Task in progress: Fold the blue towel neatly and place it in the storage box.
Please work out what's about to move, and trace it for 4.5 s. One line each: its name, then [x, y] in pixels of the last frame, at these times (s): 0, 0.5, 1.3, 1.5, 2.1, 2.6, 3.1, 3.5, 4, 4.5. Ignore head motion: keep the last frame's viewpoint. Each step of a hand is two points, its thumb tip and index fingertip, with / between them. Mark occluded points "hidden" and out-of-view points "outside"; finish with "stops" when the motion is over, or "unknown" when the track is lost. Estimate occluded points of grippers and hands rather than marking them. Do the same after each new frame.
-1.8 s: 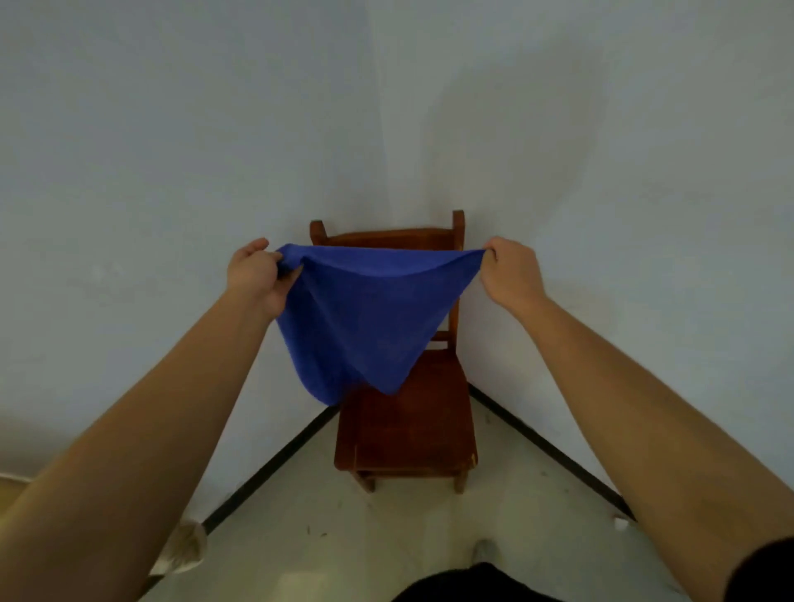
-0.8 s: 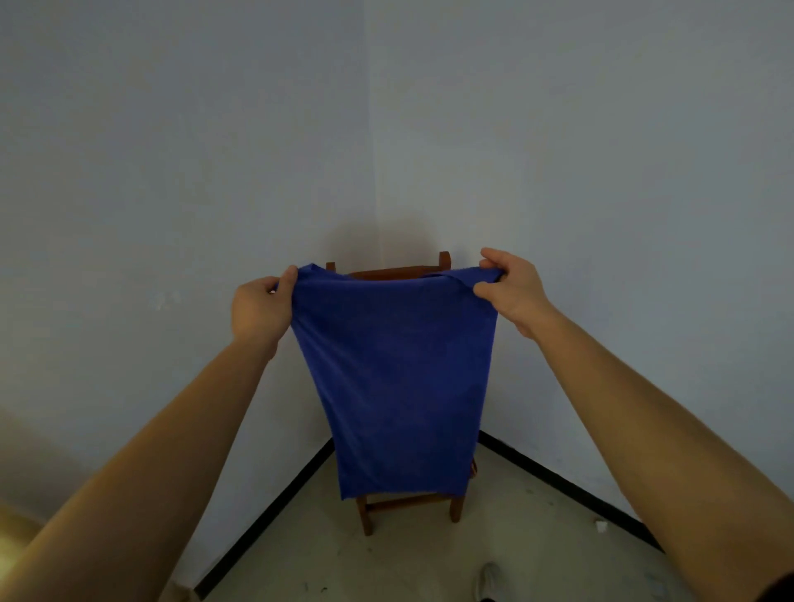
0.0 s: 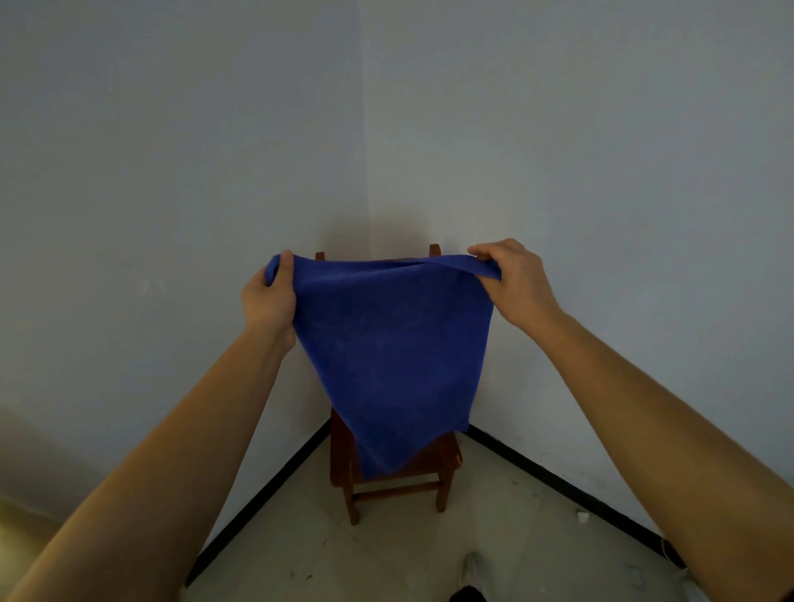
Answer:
blue towel: [395, 354] [382, 328] [404, 266] [396, 272] [382, 420] [392, 447] [392, 407] [389, 417] [386, 429] [387, 430]
left hand: [288, 253]/[296, 264] [263, 209]/[272, 251] [320, 200]/[327, 217] [311, 232]/[320, 255] [330, 459]/[329, 469] [332, 514]/[333, 518] [330, 422]/[328, 425] [328, 404]/[328, 407] [332, 403]/[328, 405] [350, 412]/[350, 404]
right hand: [478, 265]/[471, 251] [495, 208]/[490, 240] [480, 199]/[472, 221] [480, 231]/[471, 247] [469, 449]/[474, 458] [482, 496]/[484, 496] [440, 396]/[441, 397] [423, 380]/[425, 383] [419, 385]/[426, 385] [415, 396]/[413, 389]

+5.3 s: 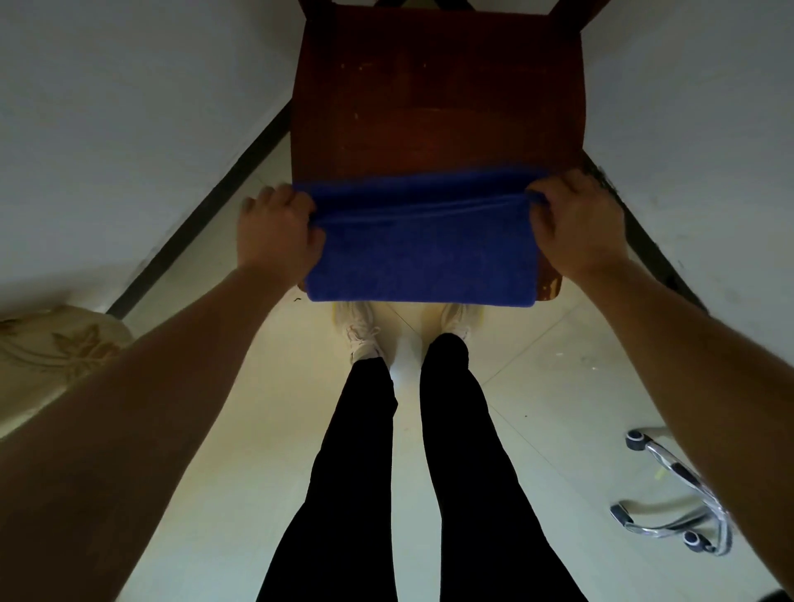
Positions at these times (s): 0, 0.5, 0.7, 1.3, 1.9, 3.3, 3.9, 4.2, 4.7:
blue towel: [422, 238] [446, 62] outside [415, 212] [409, 176] [426, 168] [405, 169] [335, 160] [327, 186]
left hand: [309, 223]/[304, 212] outside outside [311, 310]/[307, 315] [260, 140]/[257, 120] [427, 242]/[430, 121] [348, 236]/[312, 183] [267, 207]/[277, 201] [233, 189]/[255, 196]
right hand: [538, 202]/[537, 188] outside outside [541, 315]/[542, 307] [550, 140]/[538, 131] [521, 156]/[551, 180] [506, 100]/[516, 106] [337, 131]/[352, 117] [340, 195]/[332, 182]

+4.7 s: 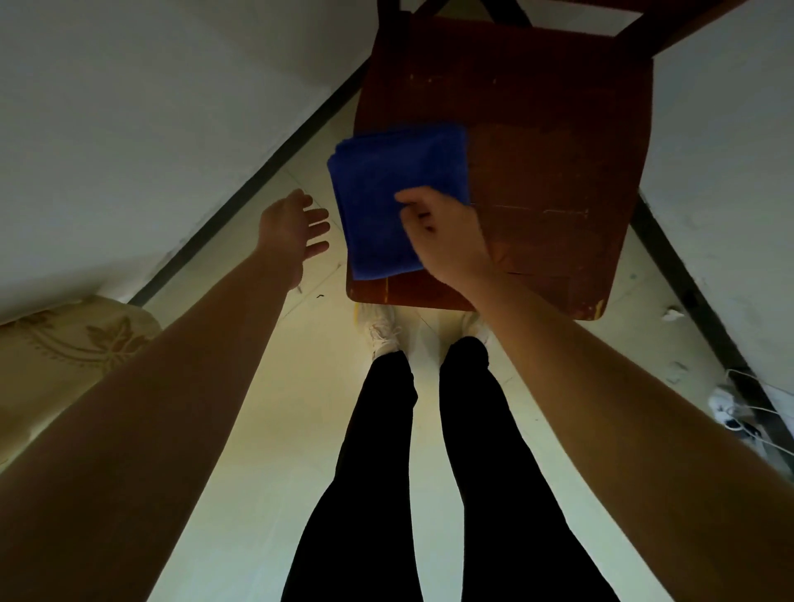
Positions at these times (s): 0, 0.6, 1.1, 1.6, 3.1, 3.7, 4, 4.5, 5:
blue towel: [397, 199] [429, 210] [570, 258] hidden outside outside outside outside outside
left hand: [302, 195]/[319, 202] [319, 178]/[339, 204] [386, 116]/[501, 164] unknown
right hand: [410, 208]/[400, 194] [453, 219]/[446, 205] [670, 269]/[609, 215] unknown

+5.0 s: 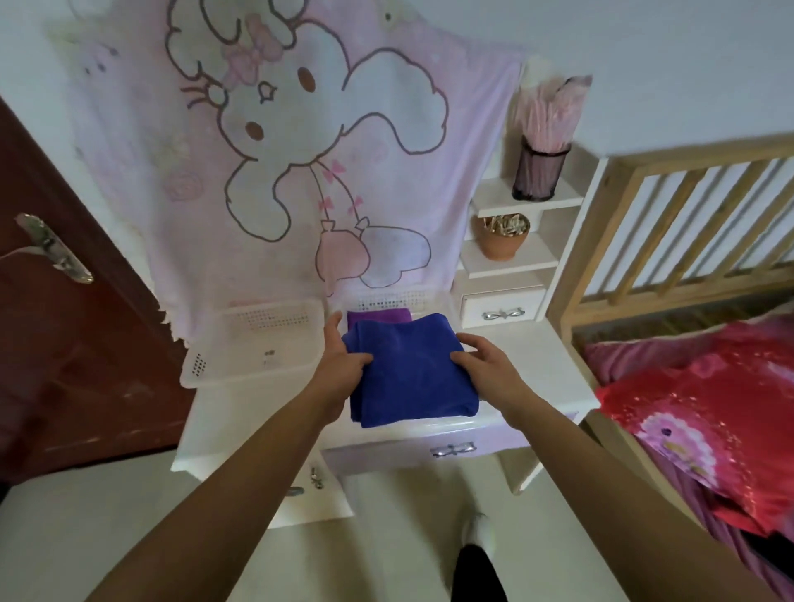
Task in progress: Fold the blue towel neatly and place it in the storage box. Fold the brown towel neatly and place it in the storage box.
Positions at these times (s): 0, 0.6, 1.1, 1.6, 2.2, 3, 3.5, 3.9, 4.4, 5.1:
blue towel: [411, 369] [395, 306] [383, 319] [378, 326] [379, 325] [379, 325] hidden hidden hidden hidden
left hand: [371, 361]/[344, 311] [369, 304]/[351, 280] [365, 319]/[352, 294] [364, 354]/[364, 316] [371, 298]/[366, 285] [609, 392]/[615, 337] unknown
right hand: [456, 354]/[451, 337] [424, 309]/[421, 299] [410, 329]/[410, 320] [403, 354]/[391, 317] [413, 301]/[426, 279] [684, 469]/[763, 443] unknown

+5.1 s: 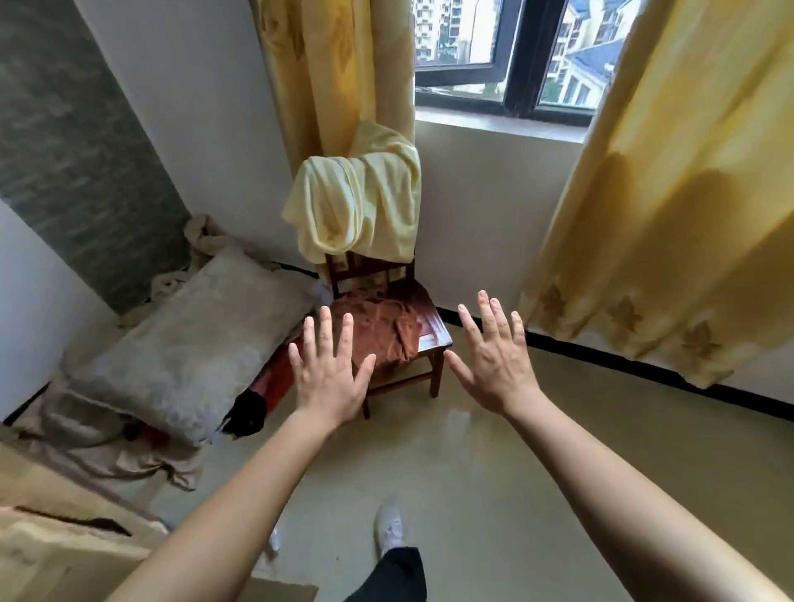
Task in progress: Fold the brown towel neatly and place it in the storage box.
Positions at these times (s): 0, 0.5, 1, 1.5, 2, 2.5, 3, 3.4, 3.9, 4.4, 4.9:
brown towel: [376, 329] [376, 329] [376, 329] [376, 329] [372, 322] [371, 312] [374, 246] [363, 189] [374, 185] [405, 206] [394, 201]
left hand: [370, 355]/[343, 317] [383, 230]/[365, 208] [377, 257]/[359, 246] [397, 339]/[386, 334] [404, 357]/[389, 348] [366, 339]/[366, 337] [337, 238]/[332, 231] [307, 149]/[308, 147] [312, 94]/[311, 93] [322, 82]/[321, 94] [315, 95]/[316, 103]
right hand: [449, 353]/[466, 312] [437, 229]/[450, 217] [424, 249]/[428, 238] [413, 322]/[416, 316] [420, 310]/[422, 317] [414, 298]/[411, 295] [402, 202]/[400, 199] [417, 116]/[410, 109] [444, 76]/[446, 85] [472, 69]/[465, 84] [450, 91]/[451, 95]

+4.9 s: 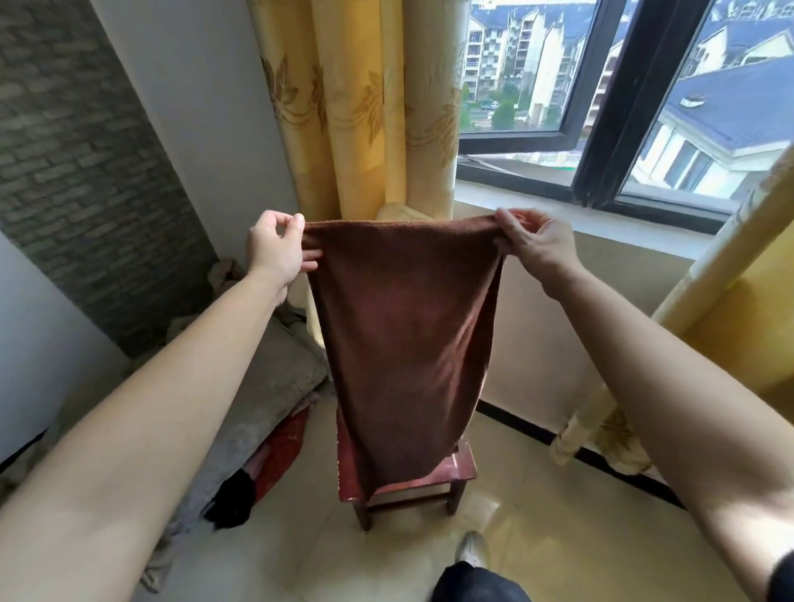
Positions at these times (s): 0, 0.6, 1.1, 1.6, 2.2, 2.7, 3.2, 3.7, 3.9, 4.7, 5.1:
brown towel: [403, 345] [399, 283] [407, 398] [406, 508] [413, 464] [416, 476] [406, 444] [392, 386] [386, 367] [393, 415] [394, 430]
left hand: [297, 214]/[298, 226] [300, 205]/[304, 213] [319, 379]/[320, 389] [327, 507]/[326, 520] [343, 476]/[344, 473] [360, 473]/[356, 477] [350, 427]/[348, 432] [328, 338]/[327, 344] [318, 312]/[320, 318] [339, 393]/[336, 399] [348, 472]/[342, 478]
right hand: [496, 216]/[498, 217] [510, 215]/[499, 211] [509, 384]/[496, 376] [521, 495]/[509, 482] [489, 439]/[484, 438] [464, 451]/[466, 455] [447, 409]/[448, 411] [439, 322]/[438, 323] [440, 297]/[438, 297] [438, 367]/[437, 367] [452, 449]/[460, 450]

